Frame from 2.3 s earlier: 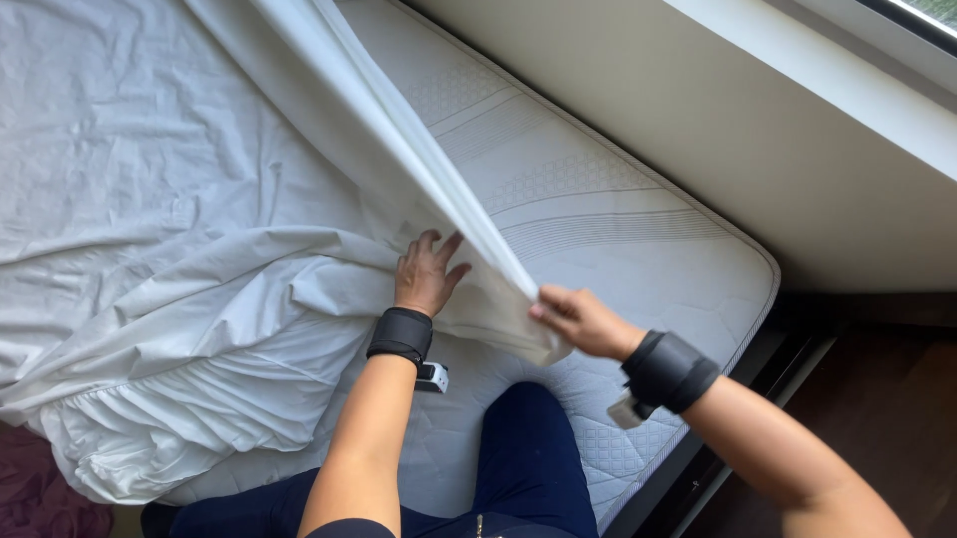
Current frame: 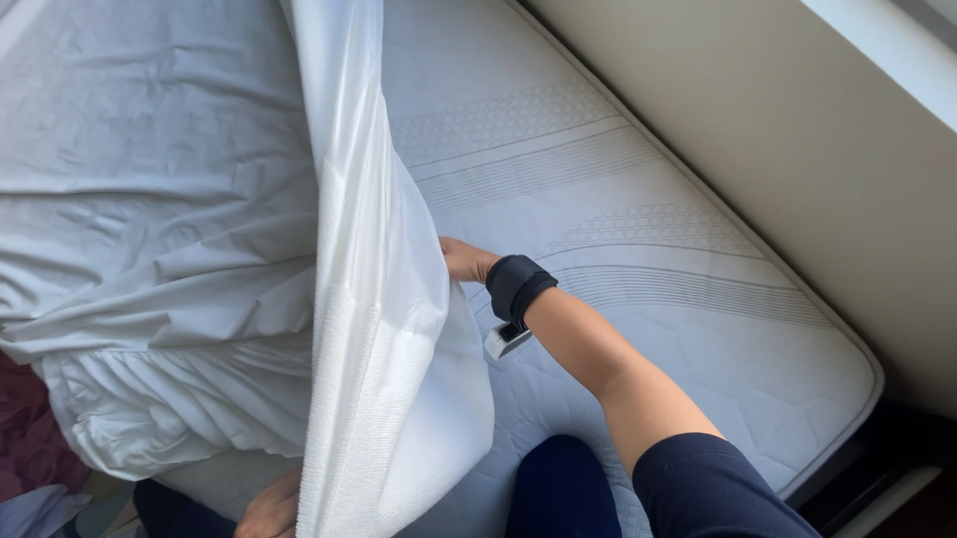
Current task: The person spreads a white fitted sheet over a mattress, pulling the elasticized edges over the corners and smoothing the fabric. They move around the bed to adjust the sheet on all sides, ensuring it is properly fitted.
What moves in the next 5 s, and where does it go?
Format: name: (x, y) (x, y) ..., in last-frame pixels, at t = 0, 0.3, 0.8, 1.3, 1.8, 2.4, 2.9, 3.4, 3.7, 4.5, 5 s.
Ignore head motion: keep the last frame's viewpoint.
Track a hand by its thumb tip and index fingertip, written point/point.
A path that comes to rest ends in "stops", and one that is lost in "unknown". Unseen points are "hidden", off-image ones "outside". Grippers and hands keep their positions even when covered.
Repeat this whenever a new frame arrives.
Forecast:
white fitted sheet: (224, 224) (241, 207) (376, 175) (448, 199) (505, 199) (547, 199) (551, 197) (537, 185) (532, 192) (513, 157) (484, 177)
right hand: (404, 263)/(403, 241) (450, 240)/(434, 234) (904, 303)/(914, 279) (892, 432)/(875, 413) (901, 429)/(893, 403) (892, 414)/(882, 385) (912, 398)/(892, 366) (863, 405)/(857, 375) (848, 398)/(849, 376) (861, 385)/(859, 401) (870, 378)/(856, 379)

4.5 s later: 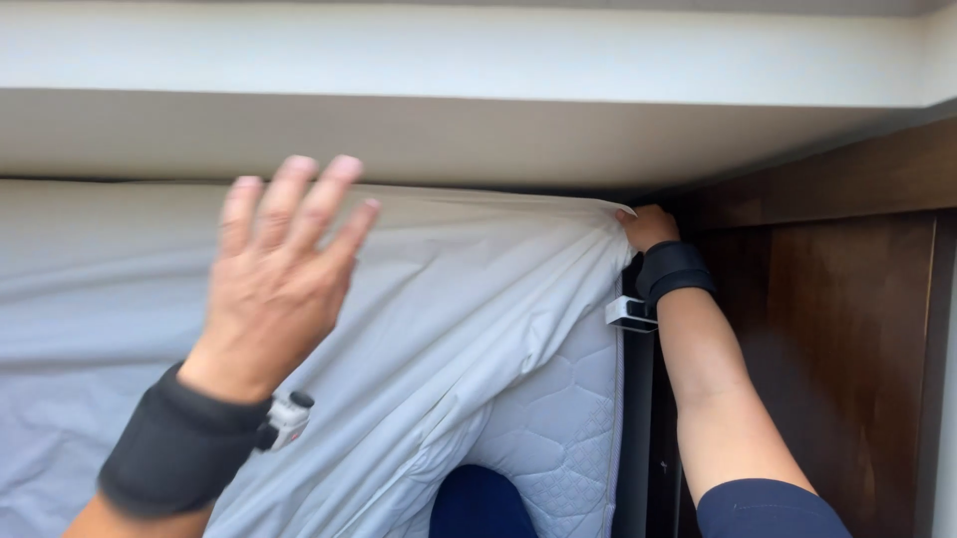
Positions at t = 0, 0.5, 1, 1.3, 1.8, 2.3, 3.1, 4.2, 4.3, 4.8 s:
white fitted sheet: (165, 321) (160, 363) (213, 355) (242, 359) (233, 361) (252, 351) (37, 405) stops
left hand: (354, 251)/(376, 206) (337, 234)/(308, 150) (459, 388)/(456, 368) (492, 423)/(518, 383) (501, 443)/(540, 400) (503, 449)/(529, 436) outside/(242, 532) outside outside outside
right hand: (617, 213)/(629, 222) (613, 207)/(610, 210) (611, 197)/(622, 202) (625, 196)/(634, 192) (611, 205)/(624, 213) (614, 236)/(618, 242) (587, 325)/(609, 321) outside outside outside

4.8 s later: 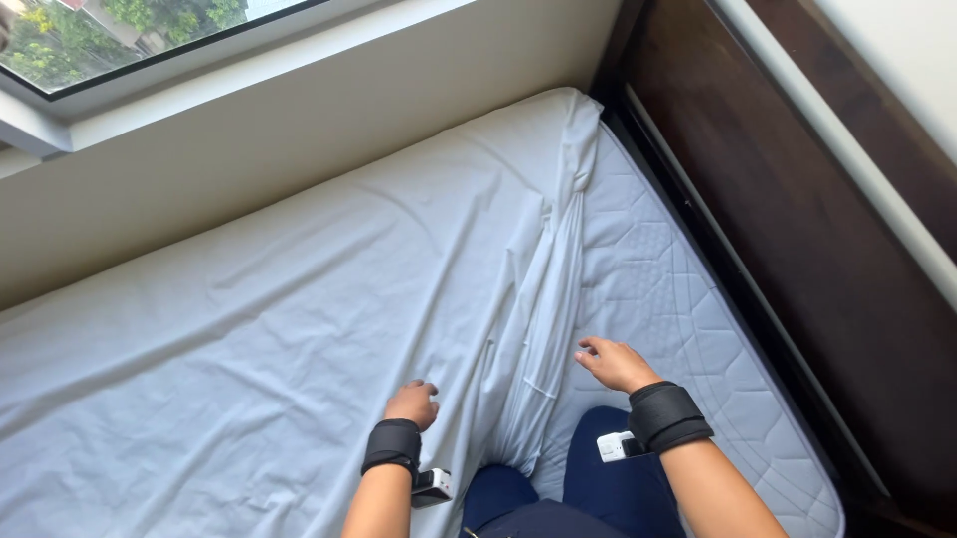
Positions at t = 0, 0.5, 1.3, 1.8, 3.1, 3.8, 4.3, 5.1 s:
white fitted sheet: (284, 374) (284, 374) (284, 374) (284, 374) (284, 374) (269, 472) (292, 533) (286, 478)
left hand: (434, 407)/(436, 392) (478, 422)/(478, 404) (439, 439)/(441, 421) (403, 437)/(409, 428) (546, 458)/(523, 429) outside outside outside
right hand: (577, 353)/(583, 342) (583, 335)/(585, 324) (546, 356)/(554, 352) (554, 406)/(564, 402) (600, 490)/(599, 482) outside outside outside

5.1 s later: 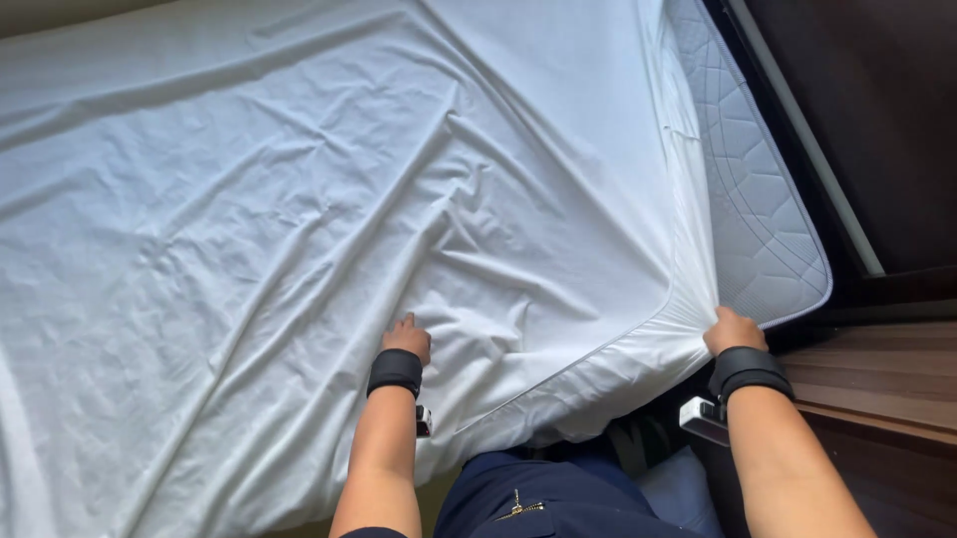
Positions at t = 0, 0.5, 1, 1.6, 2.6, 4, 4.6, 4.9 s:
white fitted sheet: (314, 224) (310, 240) (327, 287) (358, 296) (404, 201) (553, 146) (566, 152) (581, 162)
left hand: (421, 348)/(423, 342) (449, 399)/(439, 360) (479, 402)/(464, 386) (504, 411)/(501, 399) (474, 306)/(478, 296) (773, 110)/(781, 106) (764, 218)/(785, 214) (797, 192)/(795, 194)
right hand: (710, 327)/(712, 305) (636, 302)/(648, 292) (586, 280)/(590, 270) (574, 300)/(552, 285) (849, 293)/(845, 304) (843, 335)/(839, 342) (794, 335)/(797, 341) (814, 326)/(809, 338)

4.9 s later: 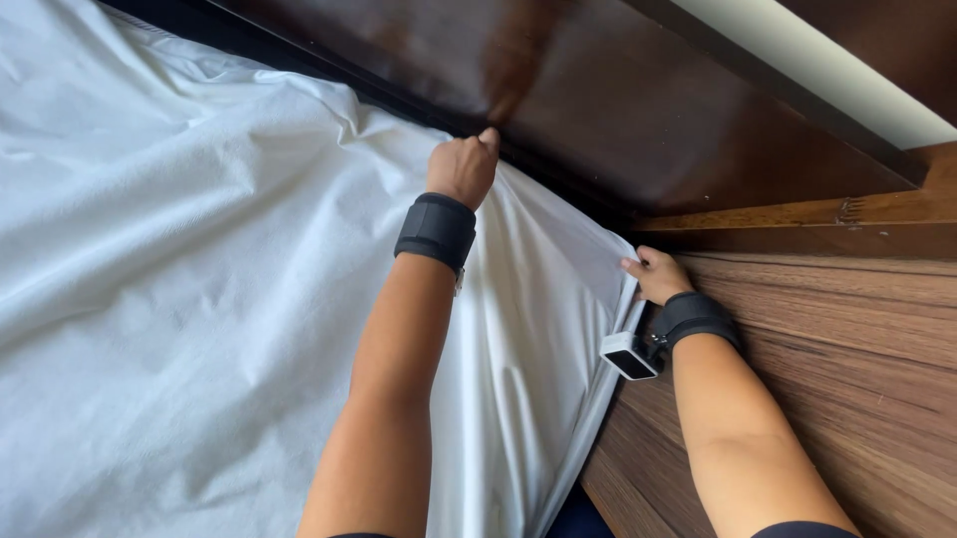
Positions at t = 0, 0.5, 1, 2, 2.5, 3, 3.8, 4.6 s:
white fitted sheet: (239, 284) (245, 283) (232, 329) outside outside outside outside outside
left hand: (480, 153)/(480, 155) (446, 144)/(445, 133) (430, 323)/(447, 307) outside outside outside outside outside
right hand: (618, 265)/(622, 271) (628, 255)/(628, 268) (638, 280)/(634, 286) (528, 504)/(537, 490) (605, 465)/(610, 459) (564, 471)/(577, 468) (549, 523)/(557, 516) (561, 460)/(572, 463)

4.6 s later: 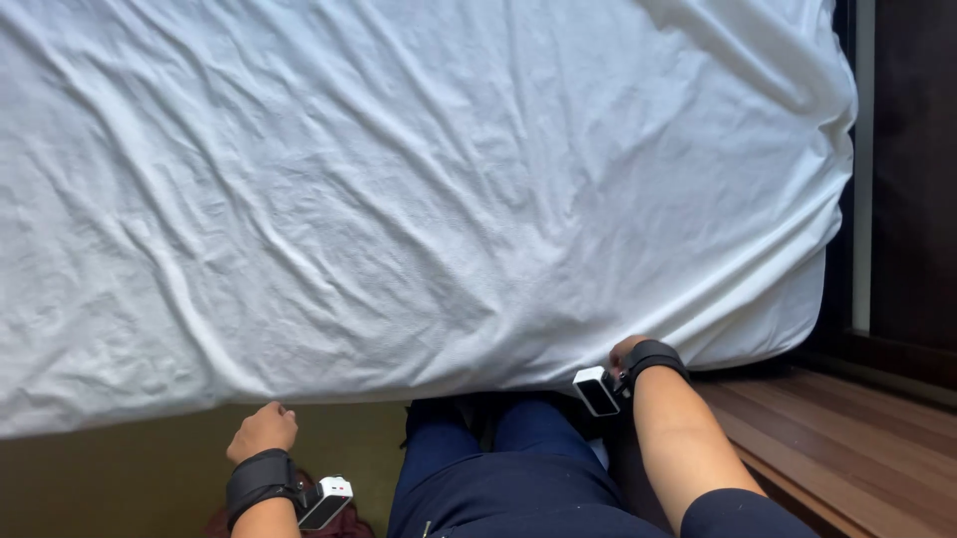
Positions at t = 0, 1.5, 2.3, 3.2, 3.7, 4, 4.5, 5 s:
white fitted sheet: (419, 179) outside outside outside outside outside outside outside
left hand: (287, 415)/(280, 415) outside outside outside outside outside outside outside
right hand: (612, 360)/(614, 369) (218, 320)/(241, 305) outside outside outside/(16, 409) (15, 408)/(31, 395) (89, 409)/(116, 387) (82, 394)/(114, 373)

